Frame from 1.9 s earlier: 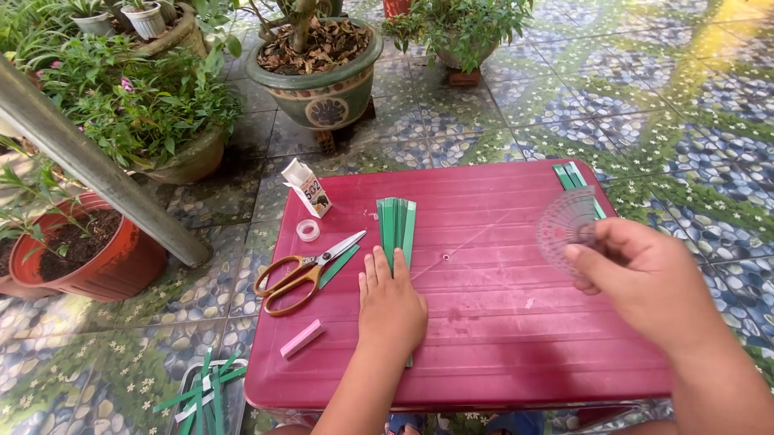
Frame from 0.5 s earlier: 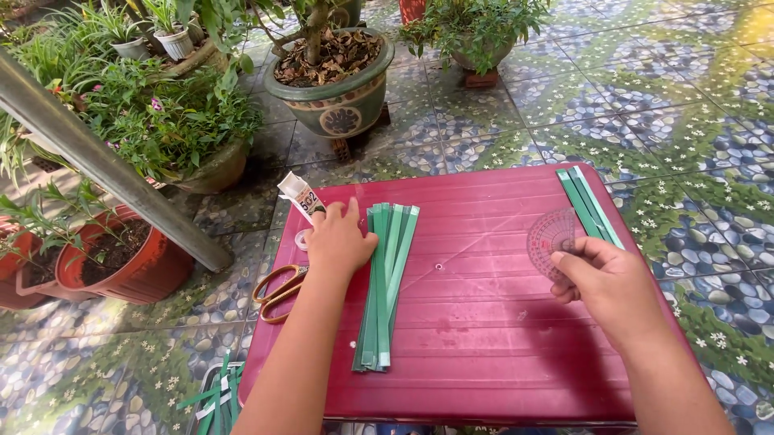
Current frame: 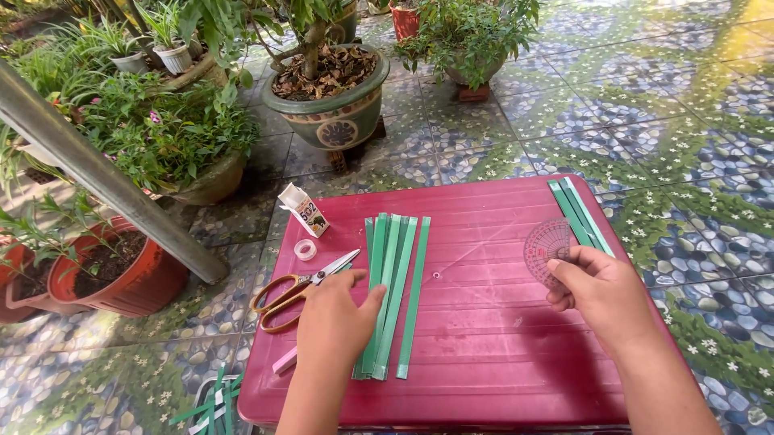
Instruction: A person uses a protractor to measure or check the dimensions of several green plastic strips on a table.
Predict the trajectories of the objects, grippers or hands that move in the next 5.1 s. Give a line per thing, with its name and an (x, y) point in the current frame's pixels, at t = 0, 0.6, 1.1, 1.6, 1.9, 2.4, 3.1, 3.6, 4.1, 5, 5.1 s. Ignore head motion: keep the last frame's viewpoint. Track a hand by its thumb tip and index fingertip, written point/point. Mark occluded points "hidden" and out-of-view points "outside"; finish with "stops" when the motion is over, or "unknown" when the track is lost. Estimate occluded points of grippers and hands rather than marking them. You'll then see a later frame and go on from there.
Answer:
clear plastic protractor: (548, 254) (528, 263) (527, 263) (525, 265) (553, 270) (542, 274) (487, 294) (471, 303) (469, 308) stops
green plastic strip: (415, 297) (415, 297) (415, 297) (435, 314) (470, 294) (437, 233) (444, 234) (450, 231) stops
left hand: (380, 290)/(362, 275) (392, 330)/(391, 319) (396, 333)/(391, 322) (408, 347)/(404, 332) (430, 319)/(422, 337) (430, 307)/(428, 296) (441, 306)/(444, 298) (445, 308)/(450, 305) stops
right hand: (552, 264)/(551, 269) (533, 276)/(530, 282) (534, 276)/(532, 282) (532, 276)/(531, 284) (560, 292)/(552, 289) (541, 279)/(515, 273) (474, 306)/(471, 295) (460, 313)/(456, 306) (456, 317)/(453, 310) stops

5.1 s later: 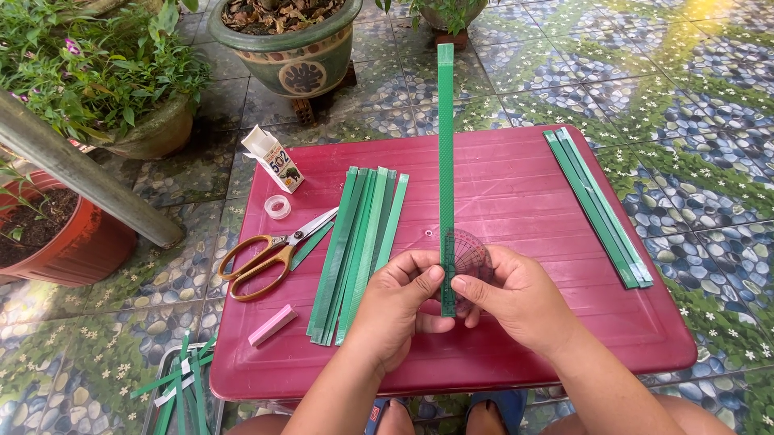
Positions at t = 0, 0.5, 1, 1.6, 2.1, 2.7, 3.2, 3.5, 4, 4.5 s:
clear plastic protractor: (466, 269) (463, 271) (463, 270) (465, 272) (455, 283) (452, 284) (451, 285) (457, 266) (499, 235) (488, 238)
green plastic strip: (446, 181) (444, 180) (445, 182) (447, 182) (424, 198) (418, 200) (417, 201) (410, 206) (431, 214) (465, 229)
left hand: (445, 269)/(445, 265) (442, 269)/(443, 264) (443, 271)/(446, 266) (446, 272)/(444, 269) (429, 261)/(448, 244) (425, 261)/(446, 248) (422, 262)/(444, 253) (417, 260)/(427, 259) (428, 270)/(449, 263) (449, 283)/(469, 286)
right hand: (453, 281)/(446, 272) (450, 282)/(446, 270) (450, 283)/(443, 273) (450, 284)/(447, 278) (439, 294)/(439, 292) (440, 297)/(444, 295) (439, 297)/(448, 299) (459, 277)/(458, 281) (506, 246)/(509, 239) (478, 254)/(472, 243)

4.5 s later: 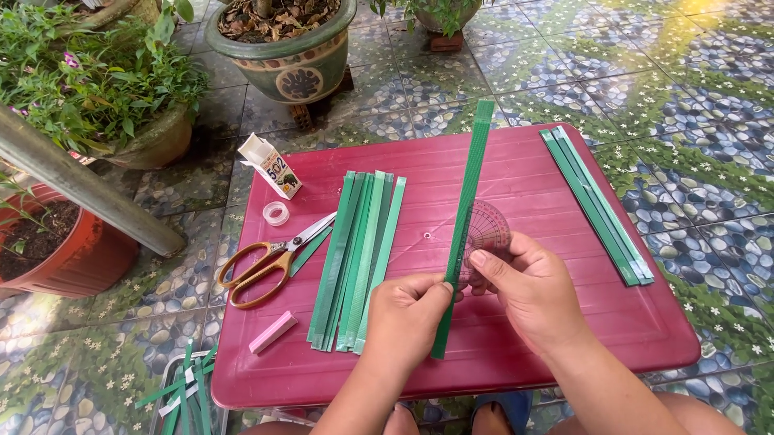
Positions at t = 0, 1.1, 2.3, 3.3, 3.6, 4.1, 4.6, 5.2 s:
clear plastic protractor: (485, 239) (475, 250) (445, 280) (482, 239) (482, 238) (486, 243) (474, 269) (550, 228)
green plastic strip: (462, 231) (457, 252) (416, 287) (452, 326) (452, 326) (440, 316) (472, 278) (547, 247)
left hand: (447, 286)/(467, 288) (442, 283)/(461, 270) (400, 262)/(425, 251) (455, 290)/(460, 315) (454, 287)/(471, 305) (442, 278)/(459, 272) (413, 267)/(399, 251) (365, 280)/(350, 262)
right hand: (475, 256)/(469, 245) (462, 265)/(459, 266) (438, 296)/(433, 295) (471, 257)/(466, 250) (471, 257)/(466, 250) (486, 248)/(476, 242) (481, 263)/(460, 271) (562, 216)/(559, 245)

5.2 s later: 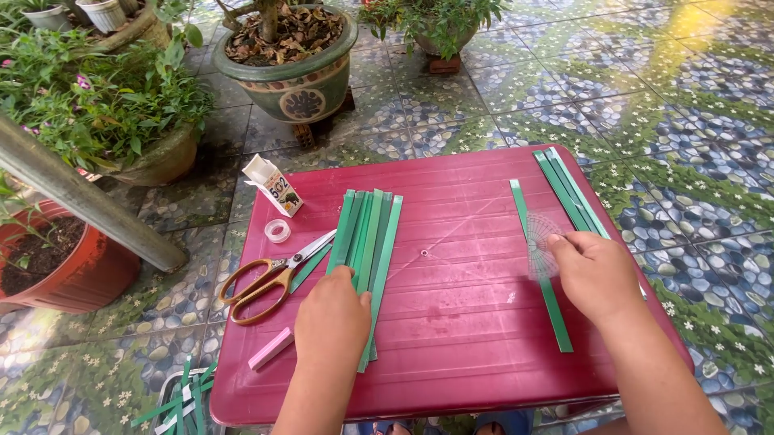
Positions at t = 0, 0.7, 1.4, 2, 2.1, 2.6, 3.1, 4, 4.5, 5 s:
clear plastic protractor: (544, 247) (525, 248) (514, 251) (448, 291) (454, 288) (453, 291) (449, 294) (451, 296) (448, 297) (443, 301)
light green plastic strip: hidden hidden (370, 227) (426, 232) (432, 225) (433, 217) (429, 214) (432, 214) (429, 216) (414, 215)
left hand: (363, 297)/(349, 279) (357, 296)/(353, 287) (362, 271)/(353, 268) (427, 278)/(434, 267) (426, 282)/(437, 272) (433, 287)/(440, 278) (429, 284)/(436, 273) (430, 285)/(438, 276) (424, 283)/(435, 272) (418, 280)/(422, 269)
right hand: (555, 235)/(553, 263) (538, 239)/(527, 259) (529, 242)/(515, 244) (440, 303)/(434, 296) (445, 300)/(437, 295) (443, 300)/(435, 294) (441, 304)/(435, 302) (442, 304)/(439, 309) (440, 305)/(438, 312) (435, 313)/(431, 314)

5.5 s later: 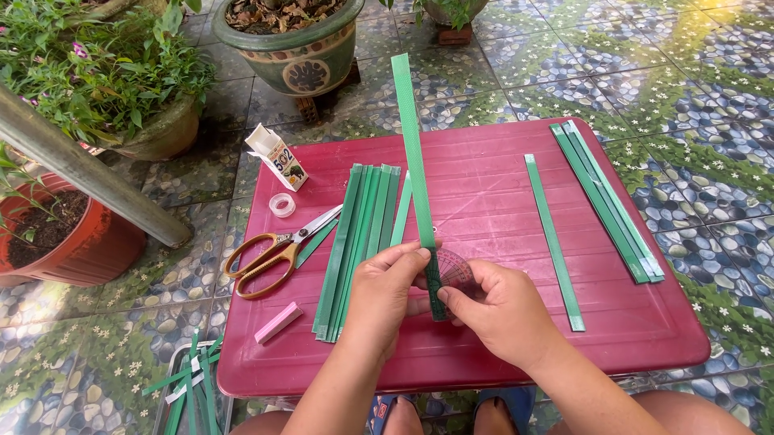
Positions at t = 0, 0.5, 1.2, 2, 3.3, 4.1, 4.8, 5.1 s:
clear plastic protractor: (451, 279) (450, 281) (492, 242) (494, 240) (449, 284) (448, 285) (501, 237) (499, 238)
light green plastic strip: (418, 190) (419, 189) (445, 203) (479, 234) (432, 286) (431, 288) (442, 310) (454, 324)
left hand: (425, 253)/(442, 241) (425, 254)/(439, 245) (432, 267)/(434, 260) (453, 287)/(468, 296) (427, 257)/(443, 246) (422, 259)/(439, 249) (444, 276)/(454, 273) (456, 292)/(444, 313)
right hand: (443, 292)/(439, 291) (443, 292)/(442, 296) (489, 252)/(484, 245) (481, 251)/(478, 249) (440, 296)/(439, 298) (437, 299)/(438, 302) (493, 246)/(489, 237) (487, 248)/(486, 242)

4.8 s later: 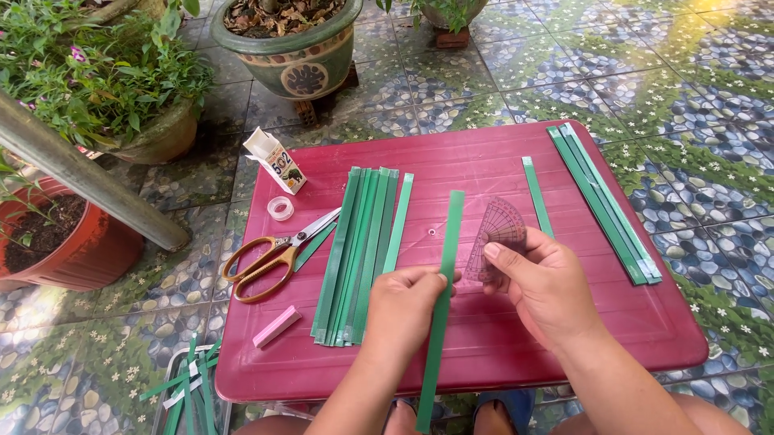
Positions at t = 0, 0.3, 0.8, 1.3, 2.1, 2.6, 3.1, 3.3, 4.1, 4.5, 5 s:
clear plastic protractor: (498, 238) (496, 239) (490, 242) (490, 243) (530, 245) (564, 233) (539, 237) (536, 238) (465, 277) stops
light green plastic strip: (440, 312) (453, 325) (452, 327) (454, 326) (530, 251) (565, 245) stops
green plastic strip: hidden hidden hidden hidden hidden hidden (364, 253) (365, 253) (435, 211) (449, 199) (444, 196)
left hand: (442, 278)/(452, 274) (454, 293)/(442, 314) (453, 292)/(445, 315) (453, 292)/(447, 315) (388, 266)/(360, 252) (376, 277)/(353, 253) (358, 278)/(350, 256) (358, 278)/(354, 257) (437, 258)/(439, 258) (449, 269)/(452, 264) (446, 263)/(448, 257)
right hand: (490, 247)/(486, 239) (485, 249)/(483, 243) (478, 255)/(474, 248) (478, 253)/(474, 247) (539, 231)/(525, 240) (573, 221)/(559, 229) (545, 225)/(558, 257) (543, 226)/(550, 258) (453, 283)/(451, 284) (460, 273)/(453, 267) (455, 276)/(446, 269)

